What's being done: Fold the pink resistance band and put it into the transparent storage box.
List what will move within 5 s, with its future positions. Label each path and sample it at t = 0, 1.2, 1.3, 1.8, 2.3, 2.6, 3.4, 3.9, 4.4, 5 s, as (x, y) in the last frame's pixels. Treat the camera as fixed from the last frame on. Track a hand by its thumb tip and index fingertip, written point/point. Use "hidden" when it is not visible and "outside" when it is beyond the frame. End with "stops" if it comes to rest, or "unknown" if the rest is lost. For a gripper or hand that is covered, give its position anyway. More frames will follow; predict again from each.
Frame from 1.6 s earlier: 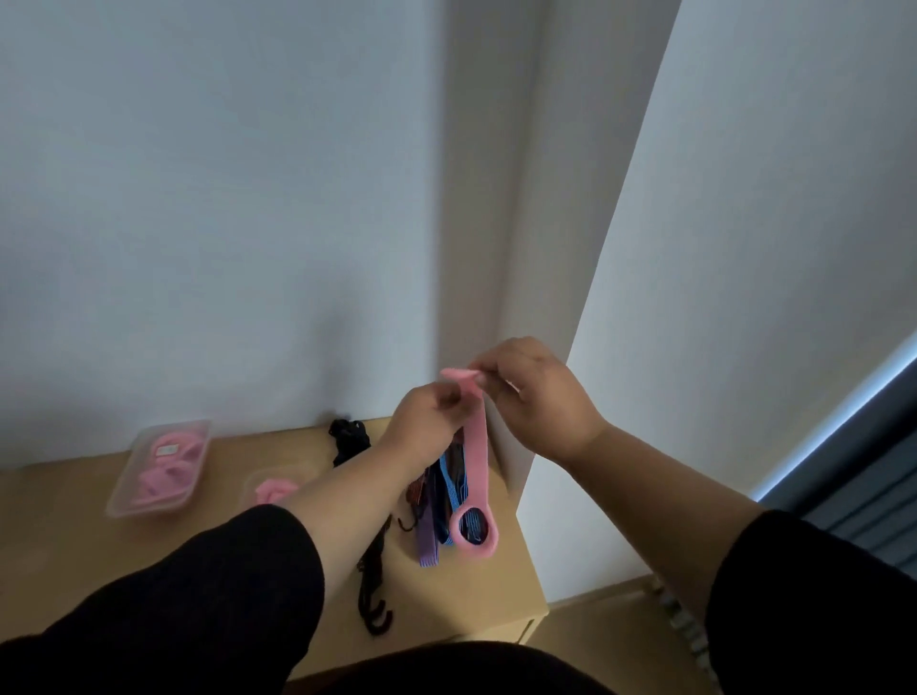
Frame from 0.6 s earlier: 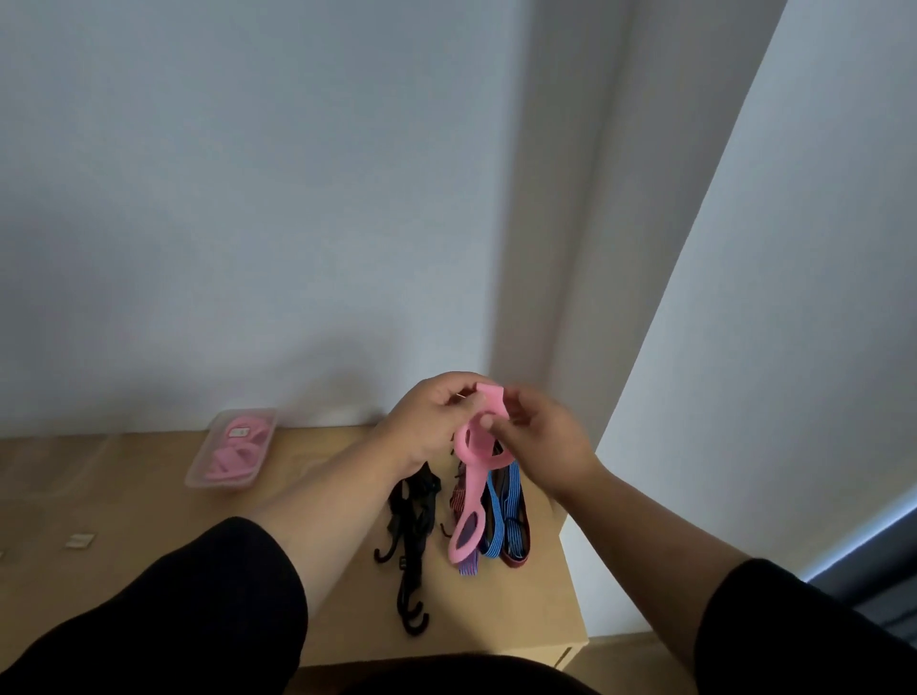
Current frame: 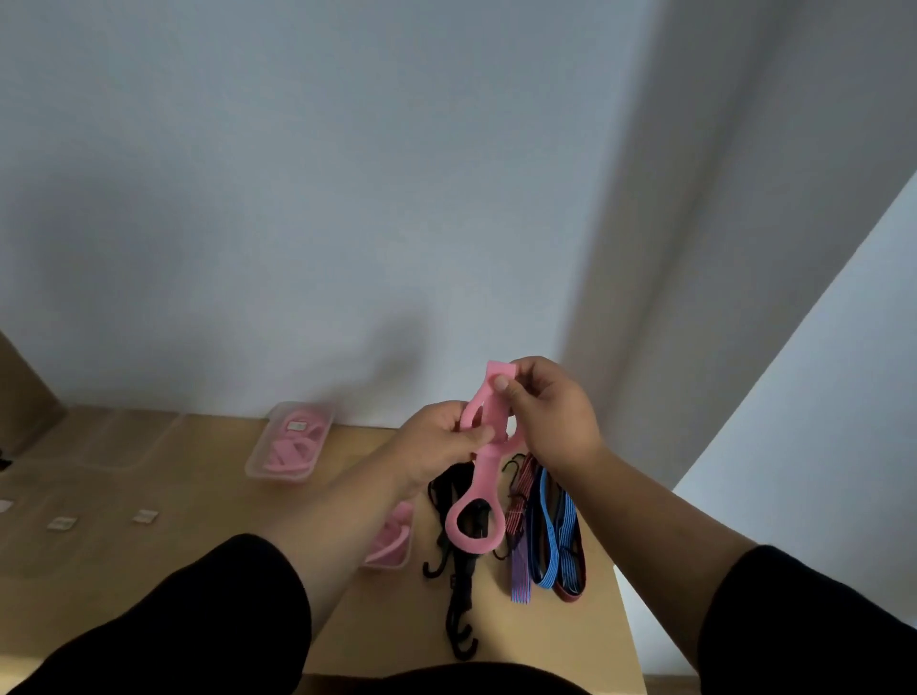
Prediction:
pink resistance band: (489, 447) (413, 449) (411, 447) (397, 436) (392, 431) (402, 438) (388, 441) (373, 422) (357, 423) (343, 422)
left hand: (492, 428)/(496, 425) (421, 412)/(438, 409) (422, 419)/(435, 410) (408, 423)/(419, 407) (400, 450)/(419, 416) (400, 455)/(417, 426) (393, 447)/(413, 438) (374, 423)/(390, 416) (354, 425)/(382, 418) (350, 418)/(365, 415)
right hand: (499, 374)/(498, 382) (440, 442)/(417, 435) (435, 446)/(414, 434) (433, 498)/(403, 455) (395, 457)/(401, 439) (421, 425)/(416, 421) (415, 424)/(404, 422) (410, 423)/(408, 403) (386, 435)/(386, 412) (385, 425)/(359, 427)

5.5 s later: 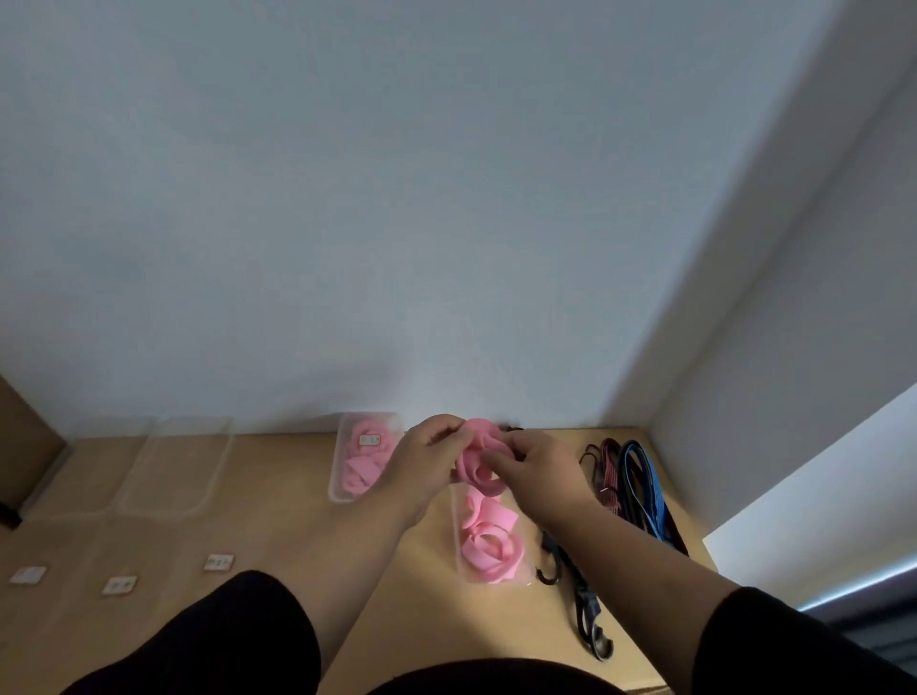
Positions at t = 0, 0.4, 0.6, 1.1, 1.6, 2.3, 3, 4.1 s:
pink resistance band: (481, 454) (481, 458) (486, 468) (498, 509) (498, 517) (502, 518) (506, 526) (506, 526)
left hand: (470, 431)/(476, 439) (472, 465)/(481, 444) (480, 472)/(483, 441) (492, 518)/(491, 497) (490, 530)/(479, 506) (499, 528)/(490, 486) (366, 548)/(359, 513) (217, 687)/(215, 682)
right hand: (484, 447)/(495, 471) (498, 460)/(496, 470) (497, 471)/(497, 483) (494, 510)/(486, 501) (496, 515)/(496, 521) (508, 519)/(498, 502) (392, 515)/(382, 482) (238, 517)/(225, 528)

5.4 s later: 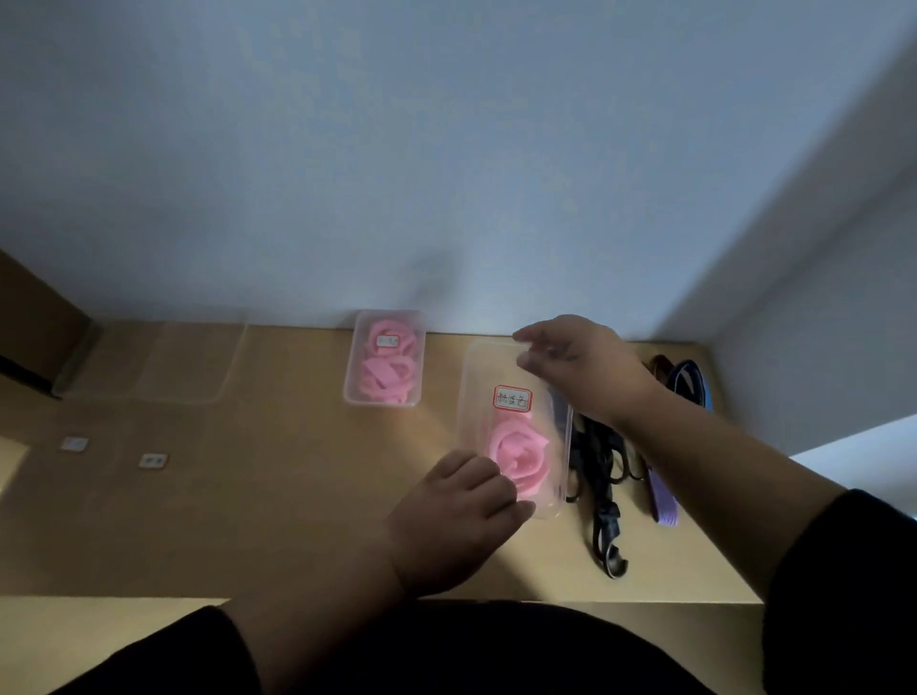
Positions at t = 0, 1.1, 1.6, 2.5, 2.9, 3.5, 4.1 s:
transparent lid with label: (513, 423) (509, 440) (509, 443) (507, 452) stops
left hand: (510, 506)/(524, 500) (513, 501)/(523, 483) (519, 500)/(512, 464) (472, 439)/(491, 433) (474, 417)/(475, 407) (476, 410)/(472, 390) (473, 396)/(471, 393)
right hand: (519, 354)/(514, 336) (482, 415)/(483, 374) (477, 422)/(484, 377) (476, 424)/(479, 392) (497, 410)/(490, 400) (536, 395)/(532, 417) (540, 393)/(530, 388)

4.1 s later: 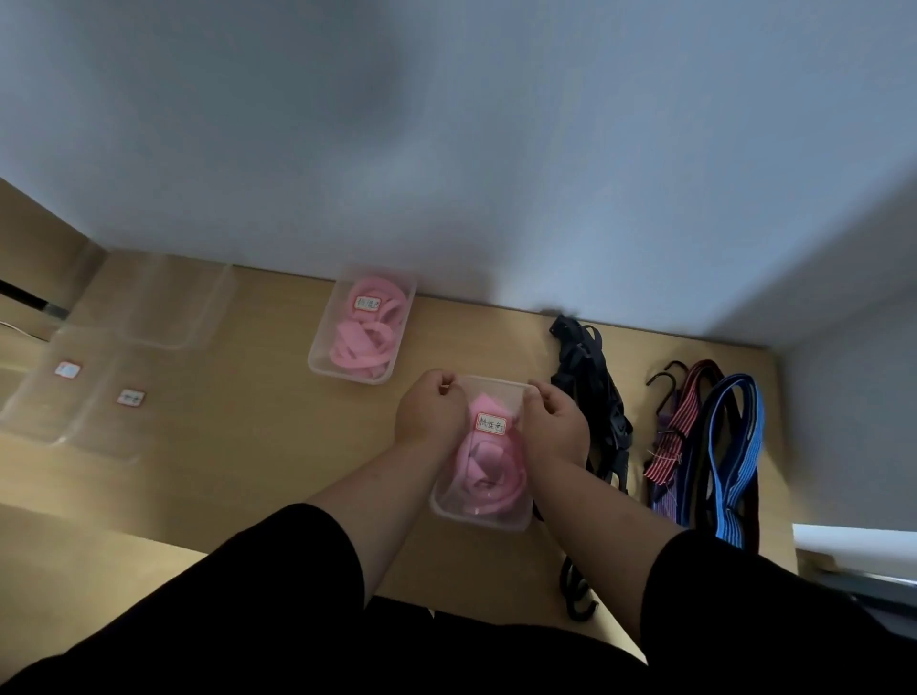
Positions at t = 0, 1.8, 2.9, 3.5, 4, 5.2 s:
pink resistance band: (489, 464) (489, 497) (493, 470) (479, 452) (340, 360) (267, 319)
transparent storage box with pink bands: (487, 454) (493, 458) (491, 446) (481, 432) (360, 343) (281, 313)
transparent lid with label: (487, 449) (493, 447) (491, 436) (481, 423) (362, 334) (283, 306)
left hand: (454, 380)/(456, 375) (454, 475)/(461, 475) (439, 450)/(443, 476) (433, 424)/(436, 433) (312, 336)/(322, 349) (240, 306)/(247, 319)
right hand: (535, 388)/(525, 380) (516, 510)/(534, 453) (535, 465)/(531, 440) (518, 455)/(503, 455) (409, 368)/(398, 377) (320, 334)/(317, 333)

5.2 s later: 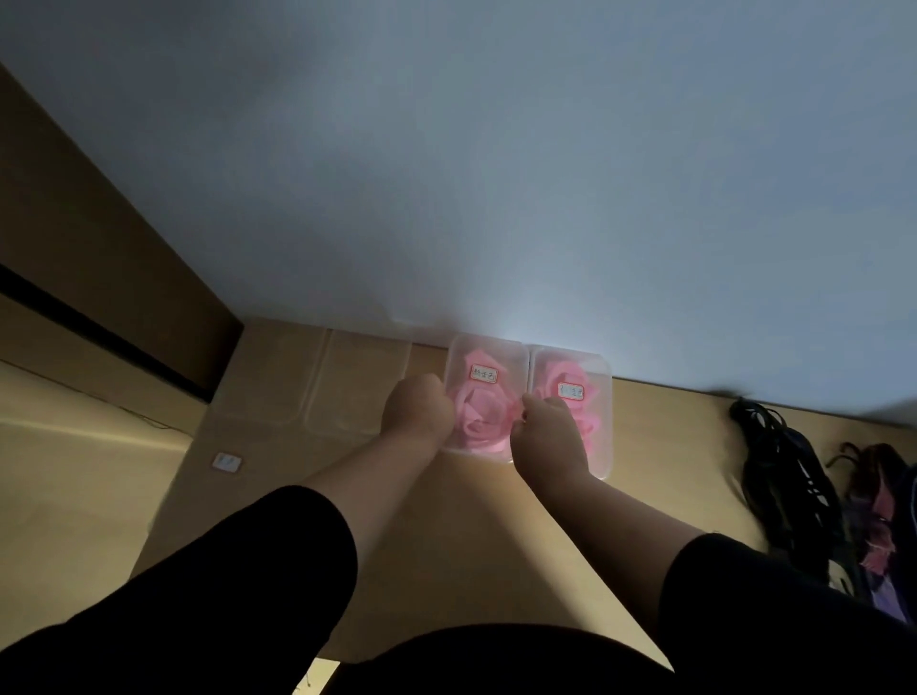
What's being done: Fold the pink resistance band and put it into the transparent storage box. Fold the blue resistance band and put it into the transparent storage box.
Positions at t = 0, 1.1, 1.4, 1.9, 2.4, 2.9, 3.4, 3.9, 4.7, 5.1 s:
empty transparent storage box: (358, 383) (358, 383) (357, 381) (364, 374) (479, 425) (701, 528) (711, 568) (674, 570) (672, 543) (672, 543)
left hand: (436, 393)/(435, 404) (290, 433)/(303, 445) (306, 426)/(311, 446) (306, 430)/(307, 441) (418, 483)/(427, 461) (643, 575)/(624, 586) (675, 630)/(692, 617) (648, 616)/(646, 602) (859, 612)/(855, 608) outside
right hand: (531, 424)/(523, 422) (383, 428)/(383, 456) (383, 430)/(380, 450) (393, 430)/(396, 439) (518, 502)/(521, 496) (755, 574)/(735, 576) (762, 620)/(742, 588) (732, 628)/(712, 597) outside/(909, 628) outside

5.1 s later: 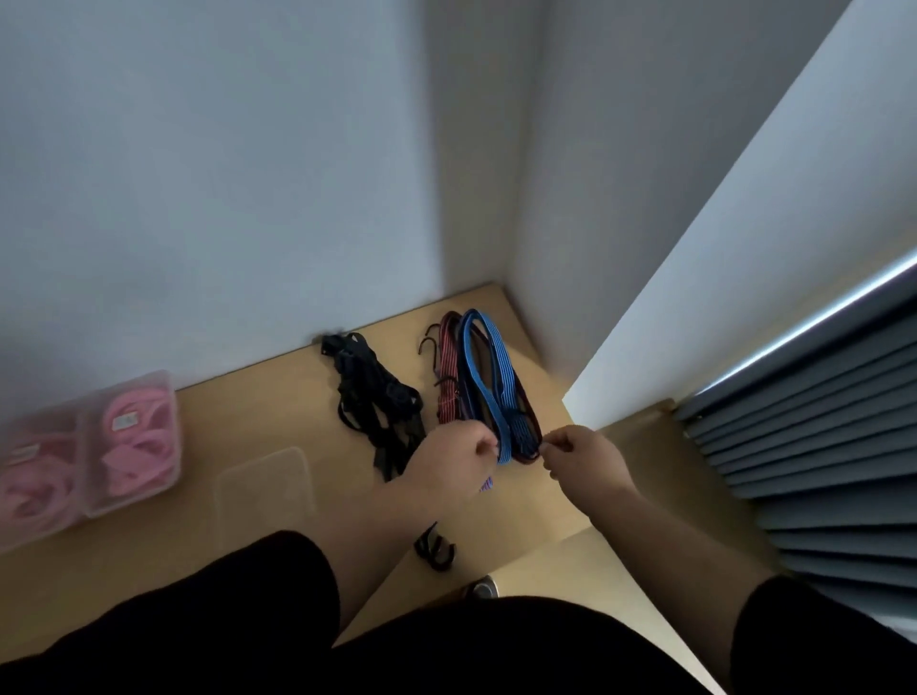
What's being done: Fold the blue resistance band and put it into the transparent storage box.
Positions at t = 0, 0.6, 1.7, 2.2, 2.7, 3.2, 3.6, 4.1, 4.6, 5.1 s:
blue striped resistance band: (494, 384) (494, 384) (475, 369) (483, 367) (441, 372) (243, 443) (39, 597) outside outside outside
left hand: (493, 443)/(494, 440) (485, 382)/(477, 402) (494, 368)/(495, 379) (498, 350)/(494, 365) (448, 341)/(455, 346) (234, 424)/(243, 426) (14, 603)/(29, 581) (38, 652)/(68, 640) outside outside
right hand: (546, 443)/(540, 446) (535, 422)/(526, 425) (499, 384)/(485, 359) (518, 367)/(505, 347) (463, 353)/(448, 352) (239, 431)/(240, 448) outside outside outside outside

